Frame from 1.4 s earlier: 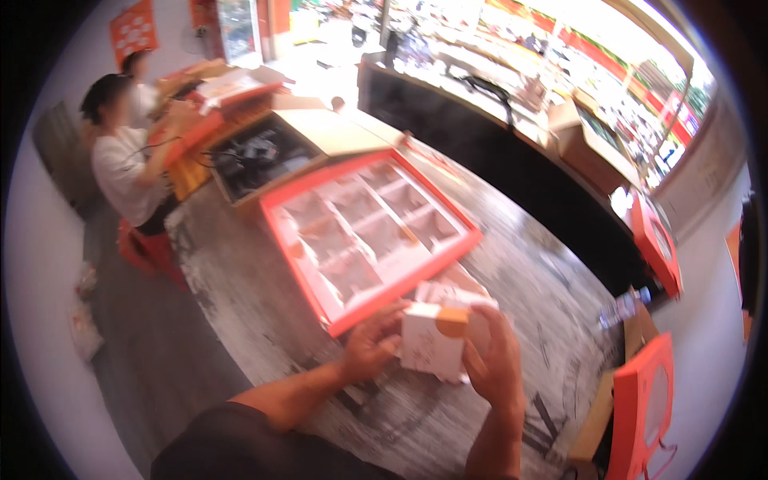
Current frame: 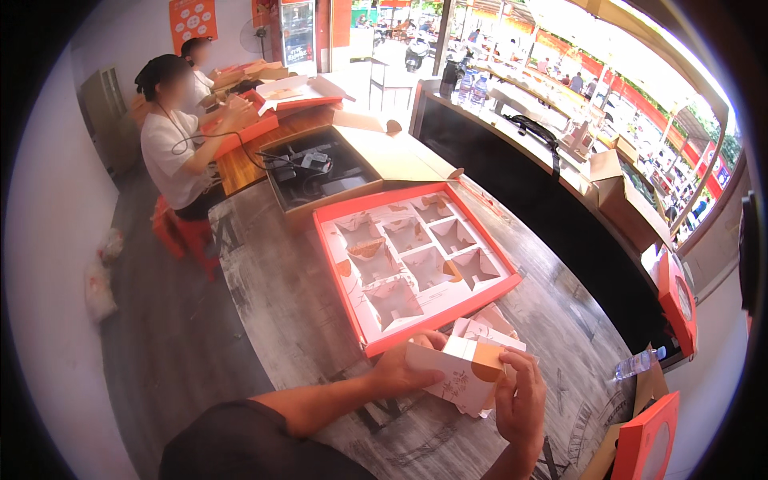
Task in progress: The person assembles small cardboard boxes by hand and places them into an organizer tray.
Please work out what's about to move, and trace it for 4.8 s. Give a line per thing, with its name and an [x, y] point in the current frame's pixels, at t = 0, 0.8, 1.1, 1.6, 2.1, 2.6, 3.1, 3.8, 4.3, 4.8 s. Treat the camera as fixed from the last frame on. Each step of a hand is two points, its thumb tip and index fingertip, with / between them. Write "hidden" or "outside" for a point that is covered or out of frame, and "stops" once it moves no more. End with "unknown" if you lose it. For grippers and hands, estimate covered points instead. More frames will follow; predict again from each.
small white and orange cardboard box: [462, 373] [461, 376] [458, 374] [467, 369] [473, 366] [476, 348] [493, 362] [477, 353] [475, 360] [475, 363]
left hand: [442, 378]/[441, 357] [441, 380]/[444, 357] [436, 393]/[445, 345] [438, 375]/[440, 341] [439, 379]/[441, 328] [450, 391]/[437, 330] [446, 395]/[456, 349] [445, 368]/[447, 334] [442, 395]/[456, 365] unknown
right hand: [512, 383]/[506, 357] [513, 382]/[506, 361] [514, 380]/[505, 358] [499, 402]/[500, 375] [489, 399]/[498, 387] [460, 385]/[484, 356] [486, 394]/[483, 379] [494, 357]/[517, 331] [482, 367]/[508, 341] [506, 361]/[543, 339]

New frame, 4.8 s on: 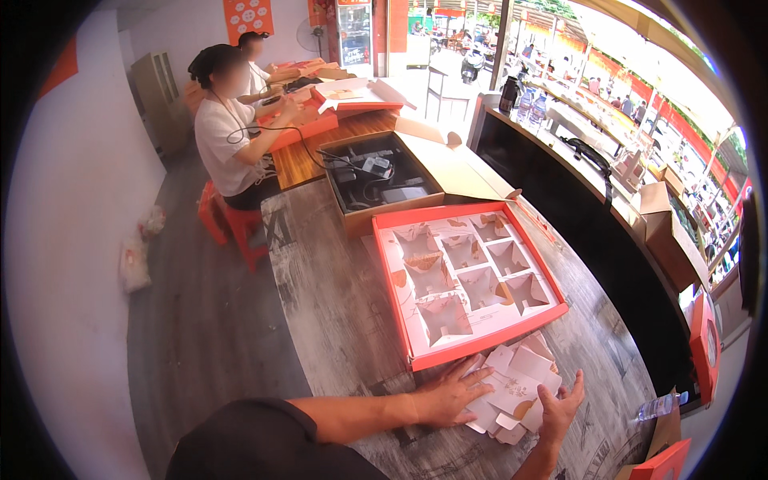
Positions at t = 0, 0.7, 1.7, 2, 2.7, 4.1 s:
pile of flattened white cardboard boxes: [514, 394] [510, 395] [551, 429] [552, 430] [538, 423] [538, 423]
right hand: [541, 389]/[578, 370] [533, 393]/[552, 369] [567, 436]/[596, 420] [565, 445]/[588, 425] [572, 427]/[584, 411] [455, 443]/[494, 405]

